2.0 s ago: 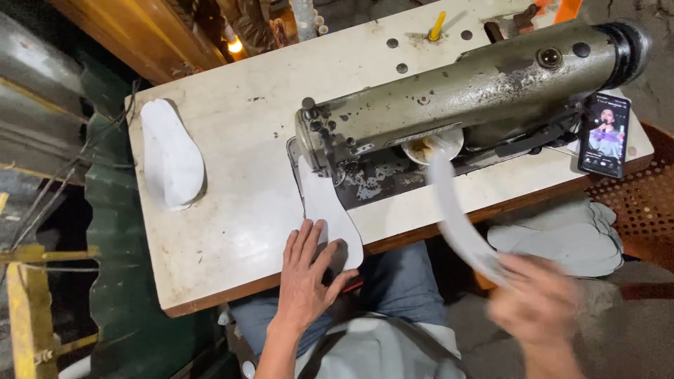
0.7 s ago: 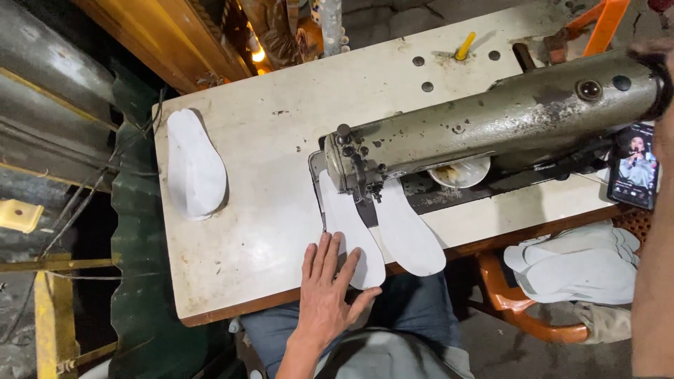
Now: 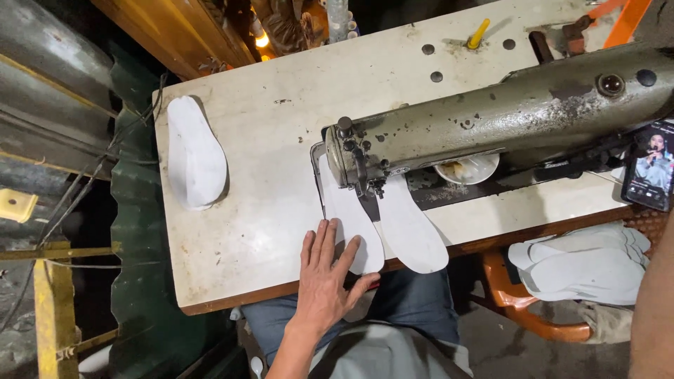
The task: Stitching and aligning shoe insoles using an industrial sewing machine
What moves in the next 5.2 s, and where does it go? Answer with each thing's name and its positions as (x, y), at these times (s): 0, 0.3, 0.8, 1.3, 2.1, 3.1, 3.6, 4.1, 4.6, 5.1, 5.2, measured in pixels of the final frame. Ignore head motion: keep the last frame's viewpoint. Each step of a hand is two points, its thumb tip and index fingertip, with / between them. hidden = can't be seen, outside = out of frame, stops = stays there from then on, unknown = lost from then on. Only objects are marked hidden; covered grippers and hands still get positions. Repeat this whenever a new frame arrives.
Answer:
white shoe insole: (348, 213) (347, 208) (349, 208) (349, 205) (346, 197) (336, 189) (332, 160) (329, 143) (328, 127) (323, 123) (322, 122)
white shoe insole: (405, 219) (405, 219) (405, 223) (405, 229) (408, 256) (396, 280) (380, 272) (373, 262) (371, 255) (367, 247) (366, 247)
left hand: (378, 274)/(358, 239) (376, 271)/(359, 236) (378, 269)/(359, 232) (376, 265)/(355, 226) (368, 252)/(348, 213) (356, 232)/(342, 199) (353, 221)/(339, 193) (351, 212)/(334, 185) (349, 203)/(330, 180) (344, 196)/(328, 178) (343, 195)/(327, 177)

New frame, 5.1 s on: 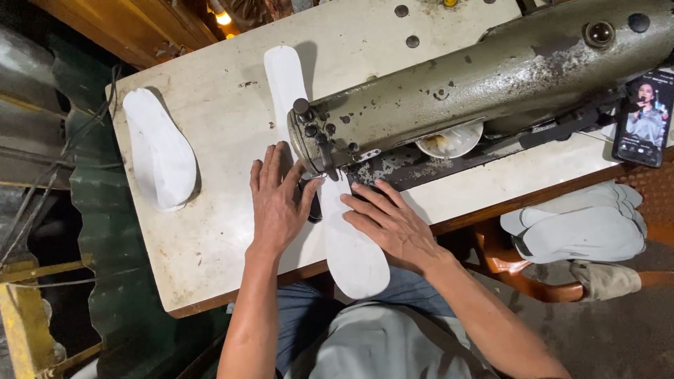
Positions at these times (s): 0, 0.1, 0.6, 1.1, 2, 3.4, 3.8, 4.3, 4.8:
white shoe insole: (288, 105) (287, 104) (283, 103) (220, 140) (100, 135) (147, 152) stops
white shoe insole: (349, 234) (348, 233) (343, 229) (341, 223) (337, 208) (335, 201) (333, 197) (333, 192) (332, 186)
left hand: (322, 181)/(304, 164) (321, 180)/(303, 162) (311, 174)/(299, 156) (279, 181)/(244, 179) (120, 194)/(115, 184) (338, 222)/(318, 184) (342, 227)/(323, 190) (351, 243)/(323, 191) (345, 241)/(316, 185)
right hand: (360, 222)/(350, 217) (361, 223)/(349, 216) (363, 223)/(339, 209) (356, 239)/(346, 221) (346, 285)/(336, 208) (350, 253)/(340, 211) (344, 257)/(342, 206) (343, 259)/(342, 205) (347, 249)/(350, 210)

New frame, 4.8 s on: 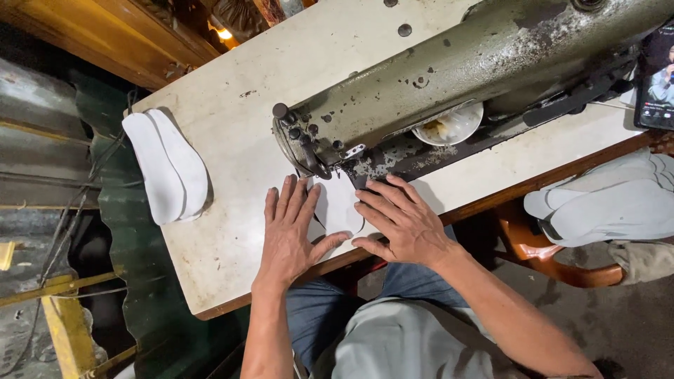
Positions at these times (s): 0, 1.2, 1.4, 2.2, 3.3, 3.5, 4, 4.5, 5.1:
white shoe insole: (333, 184) (322, 160) (321, 158) (318, 149) (309, 139) (307, 140) (289, 143) (273, 162) (290, 197)
left hand: (351, 237)/(318, 185) (338, 221)/(313, 169) (338, 219)/(313, 166) (335, 210)/(311, 154) (333, 197)/(307, 156) (331, 197)/(305, 158) (325, 198)/(298, 167) (326, 205)/(302, 179) (329, 222)/(303, 199)
right hand: (352, 245)/(352, 206) (348, 246)/(343, 202) (346, 244)/(342, 200) (334, 239)/(344, 196) (332, 238)/(340, 190) stops

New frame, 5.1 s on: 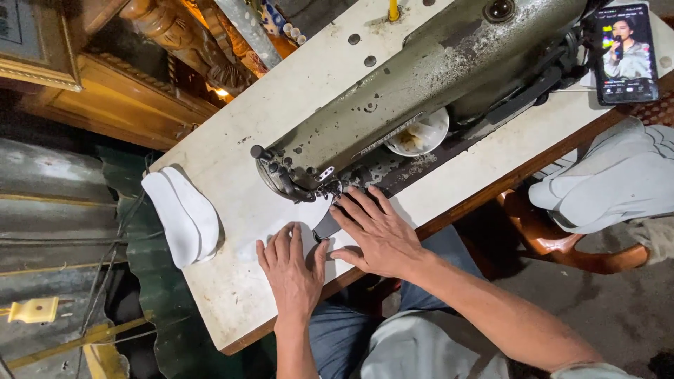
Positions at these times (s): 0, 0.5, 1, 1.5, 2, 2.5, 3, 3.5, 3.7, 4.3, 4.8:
white shoe insole: (286, 224) (305, 233) (308, 241) (315, 239) (323, 232) (322, 225) (323, 219) (322, 214) (319, 211) (313, 199) (298, 189)
left hand: (326, 242)/(299, 225) (323, 263)/(302, 242) (315, 290)/(299, 278) (324, 299)/(317, 283) (342, 288)/(331, 274) (344, 278)/(330, 262) (349, 266)/(329, 252) (349, 257)/(329, 243) (348, 251)/(328, 239) (346, 240)/(324, 229) (340, 233)/(315, 215)
right hand: (332, 256)/(330, 207) (332, 256)/(330, 207) (330, 253)/(329, 209) (333, 246)/(330, 209) (345, 233)/(333, 211) (351, 231)/(336, 212) stops

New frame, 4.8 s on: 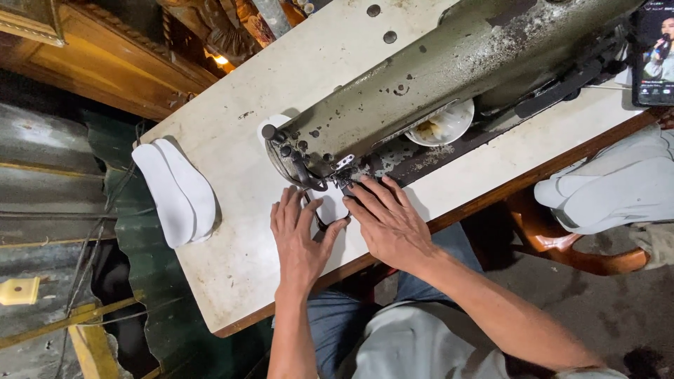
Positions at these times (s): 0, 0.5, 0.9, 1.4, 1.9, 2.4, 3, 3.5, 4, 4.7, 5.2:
white shoe insole: (306, 173) (301, 162) (298, 157) (288, 152) (277, 161) (271, 172) (275, 190) (277, 203) (285, 207) (289, 208) (292, 212)
left hand: (347, 222)/(322, 202) (341, 218)/(314, 182) (337, 211)/(310, 173) (336, 203)/(305, 170) (331, 204)/(307, 178) (327, 206)/(308, 184) (328, 215)/(307, 193) (324, 220)/(302, 202) (322, 224)/(296, 204) (316, 223)/(292, 204) (315, 238)/(291, 218)
right hand: (359, 219)/(344, 202) (355, 220)/(346, 205) (345, 227)/(341, 201) (342, 228)/(338, 198) (340, 228)/(336, 196) (341, 229)/(336, 196) (342, 229)/(337, 195) (342, 227)/(339, 193) stops

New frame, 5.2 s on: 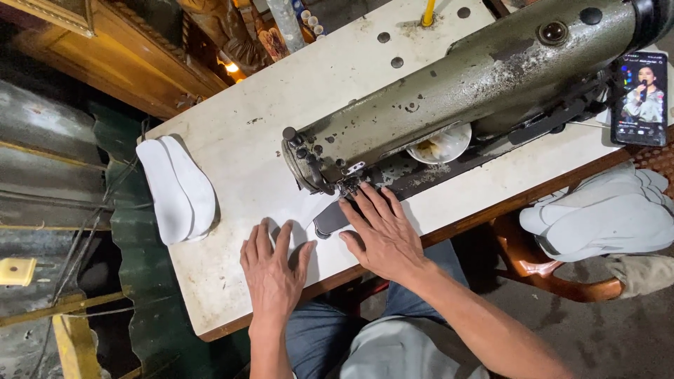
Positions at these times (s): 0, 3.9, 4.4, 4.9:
white shoe insole: (290, 218) (287, 226) (290, 229) (325, 231)
left hand: (310, 245)/(288, 224) (289, 264)/(268, 246) (301, 275)/(276, 253) (346, 288)/(336, 264)

